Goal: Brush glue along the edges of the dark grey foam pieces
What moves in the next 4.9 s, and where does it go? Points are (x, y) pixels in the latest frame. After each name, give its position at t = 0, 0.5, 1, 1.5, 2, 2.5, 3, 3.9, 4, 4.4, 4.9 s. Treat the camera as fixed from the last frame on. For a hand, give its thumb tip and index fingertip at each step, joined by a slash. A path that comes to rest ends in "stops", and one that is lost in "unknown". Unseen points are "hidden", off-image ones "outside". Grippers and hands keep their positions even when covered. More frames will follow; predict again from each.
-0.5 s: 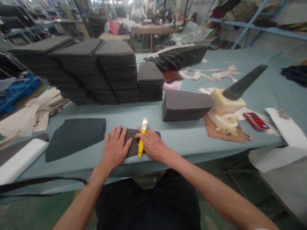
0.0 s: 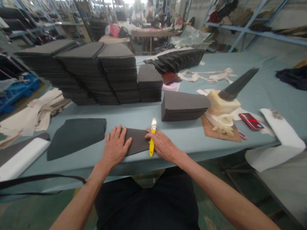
yellow-handled glue brush: (153, 137) (153, 138) (154, 138) (146, 136) (145, 138) (149, 137) (167, 139) (175, 139) (175, 139) (174, 140) (171, 135)
dark grey foam piece: (134, 141) (134, 141) (134, 141) (134, 141) (130, 155) (130, 155) (128, 156) (136, 163) (136, 163) (138, 156) (134, 138)
left hand: (129, 139)/(125, 128) (143, 141)/(142, 130) (129, 140)/(124, 129) (130, 143)/(123, 132) (117, 175)/(112, 175) (128, 169)/(131, 172) unknown
right hand: (152, 142)/(145, 139) (152, 142)/(146, 139) (153, 142)/(147, 140) (143, 141)/(140, 139) (141, 144)/(138, 141) (143, 143)/(141, 140) (158, 143)/(158, 140) (164, 145)/(168, 143) (164, 146)/(168, 143) (163, 145)/(168, 143) (159, 138)/(164, 137)

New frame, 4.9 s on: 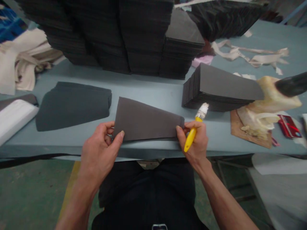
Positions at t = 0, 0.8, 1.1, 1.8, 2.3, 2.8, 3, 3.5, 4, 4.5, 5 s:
yellow-handled glue brush: (196, 127) (192, 125) (189, 125) (167, 115) (167, 117) (165, 117) (171, 119) (178, 121) (179, 124) (182, 127) (149, 133)
dark grey foam piece: (146, 121) (144, 124) (144, 124) (141, 123) (141, 123) (140, 124) (142, 124) (144, 123) (146, 126) stops
dark teal fabric piece: (73, 105) (73, 105) (73, 105) (73, 105) (73, 105) (73, 105) (73, 105) (73, 105) (73, 105) (73, 107) (89, 123)
left hand: (121, 133)/(115, 127) (123, 130)/(116, 124) (123, 130)/(116, 123) (122, 132)/(118, 125) (122, 133)/(119, 125) (123, 135)/(119, 126) (124, 140)/(119, 126) (124, 139)/(122, 128) (109, 133)/(106, 124) (93, 120)/(93, 118) (105, 137)/(107, 135)
right hand: (177, 128)/(185, 127) (177, 125)/(180, 124) (176, 126)/(177, 125) (158, 120)/(158, 116) (158, 123)/(157, 118) (149, 130)/(155, 118) (154, 139)/(160, 121) (162, 139)/(167, 124) (163, 137)/(169, 127) (166, 135)/(171, 127) (129, 139)/(137, 131)

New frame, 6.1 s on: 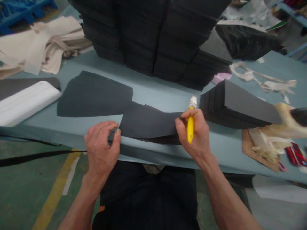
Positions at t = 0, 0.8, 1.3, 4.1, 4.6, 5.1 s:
yellow-handled glue brush: (191, 119) (201, 132) (200, 133) (214, 139) (204, 131) (206, 130)
dark teal fabric piece: (150, 123) (161, 126) (161, 125) (174, 126) (170, 126) (166, 126)
left hand: (118, 131)/(118, 126) (127, 136)/(129, 126) (130, 136)/(131, 126) unknown
right hand: (178, 121)/(182, 119) (190, 132)/(192, 130) (189, 134)/(191, 132) (202, 142)/(201, 138) (183, 147)/(191, 133) (181, 147)/(191, 133)

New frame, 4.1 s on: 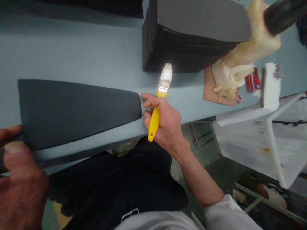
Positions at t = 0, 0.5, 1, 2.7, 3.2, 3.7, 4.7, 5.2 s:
yellow-handled glue brush: (159, 103) (148, 95) (150, 93) (153, 101) (184, 129) (306, 98) (302, 69) outside
dark teal fabric piece: (77, 112) (81, 112) (82, 112) (97, 100) stops
right hand: (148, 113)/(142, 109) (126, 129)/(133, 105) (126, 128)/(133, 105) (131, 131)/(137, 110) (168, 129)/(170, 128) outside/(269, 69) outside/(283, 69) outside/(290, 53)

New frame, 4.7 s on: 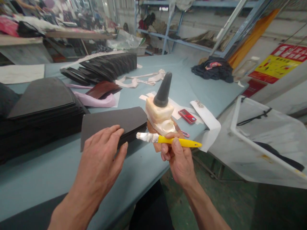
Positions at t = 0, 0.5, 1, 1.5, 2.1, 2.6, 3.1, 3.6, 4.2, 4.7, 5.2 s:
yellow-handled glue brush: (169, 141) (164, 132) (157, 128) (161, 129) (135, 164) (115, 159) (149, 137) (152, 141) (123, 161) (110, 160) (110, 156)
left hand: (124, 143)/(124, 131) (126, 144)/(124, 130) (122, 142)/(124, 131) (122, 141)/(126, 131) (106, 110)/(117, 117) (99, 98)/(118, 117) (91, 105)/(106, 113) (75, 105)/(101, 117) (103, 126)/(116, 122) (105, 127)/(119, 123) (102, 126)/(118, 123)
right hand: (176, 138)/(166, 139) (170, 128)/(161, 132) (156, 124)/(150, 131) (152, 125)/(153, 128) (121, 160)/(122, 162) (100, 159)/(101, 159) (143, 129)/(145, 133) (146, 135)/(149, 137) (110, 159)/(111, 162) (95, 159)/(95, 163) (95, 155)/(97, 159)

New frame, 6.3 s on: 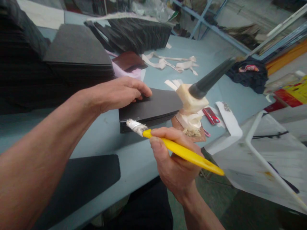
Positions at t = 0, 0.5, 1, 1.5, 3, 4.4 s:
yellow-handled glue brush: (174, 147) (161, 152) (153, 158) (148, 152) (203, 140) (214, 123)
left hand: (140, 98)/(151, 100) (139, 99)/(150, 99) (140, 100)/(149, 100) (140, 99)/(148, 99) (147, 95)/(148, 99) (152, 96)/(145, 101)
right hand: (152, 134)/(150, 138) (146, 137)/(145, 139) (135, 140)/(135, 142) (131, 136)/(130, 140) (188, 126)/(187, 129) (206, 115)/(202, 118)

